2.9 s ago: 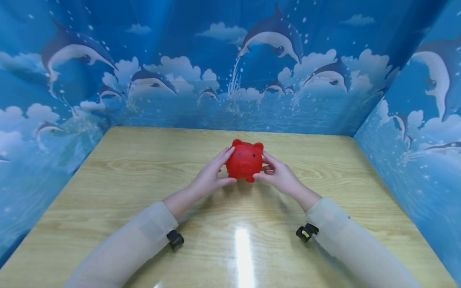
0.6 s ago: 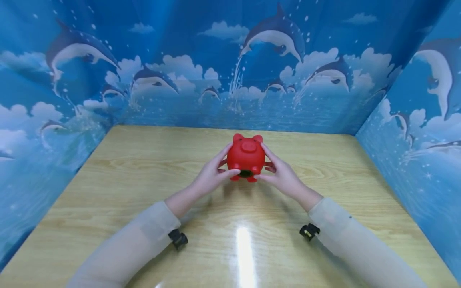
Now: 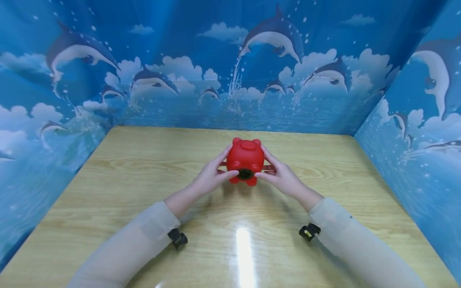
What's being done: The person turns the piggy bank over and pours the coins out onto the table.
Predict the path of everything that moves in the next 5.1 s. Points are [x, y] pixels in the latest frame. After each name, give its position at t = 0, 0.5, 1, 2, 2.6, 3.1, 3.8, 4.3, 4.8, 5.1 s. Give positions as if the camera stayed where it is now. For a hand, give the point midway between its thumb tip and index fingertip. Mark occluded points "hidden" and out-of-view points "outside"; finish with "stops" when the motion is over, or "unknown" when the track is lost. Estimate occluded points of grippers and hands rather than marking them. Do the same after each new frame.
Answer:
black round stopper: [245, 174] [245, 174] [245, 173] [245, 172] [246, 171] [246, 169] [248, 169] [248, 167] stops

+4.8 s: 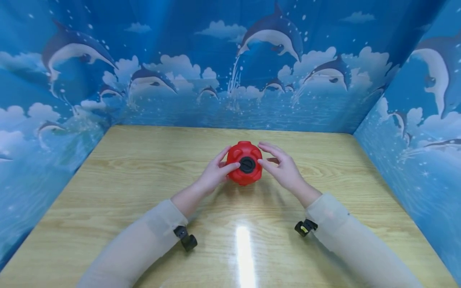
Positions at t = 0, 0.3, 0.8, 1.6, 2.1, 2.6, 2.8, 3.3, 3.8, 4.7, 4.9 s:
right hand: [257, 152] [251, 161] [248, 166] [247, 167] [246, 166] [246, 161] [245, 162] [247, 164] stops

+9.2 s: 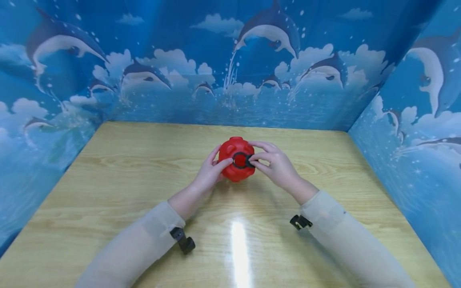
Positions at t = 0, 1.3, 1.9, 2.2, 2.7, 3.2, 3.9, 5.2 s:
black round stopper: [250, 161] [264, 159] [269, 160] [273, 158] [276, 157] [280, 155] [284, 155] [286, 158]
right hand: [250, 163] [263, 162] [269, 161] [273, 159] [275, 158] [279, 156] [284, 156] [286, 158]

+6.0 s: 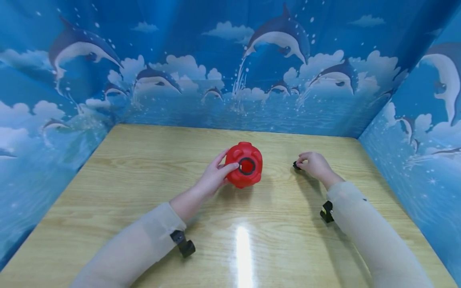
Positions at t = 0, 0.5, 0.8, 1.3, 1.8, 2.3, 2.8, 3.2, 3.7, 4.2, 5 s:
left hand: [233, 156] [234, 156] [234, 156] [233, 156] [235, 157] [235, 157] [235, 158] [236, 158] [237, 157] [239, 158] [240, 163]
right hand: [297, 165] [297, 166] [296, 166] [295, 167] [295, 168] [296, 168] [296, 169] [293, 166] [277, 159] [267, 159] [265, 162]

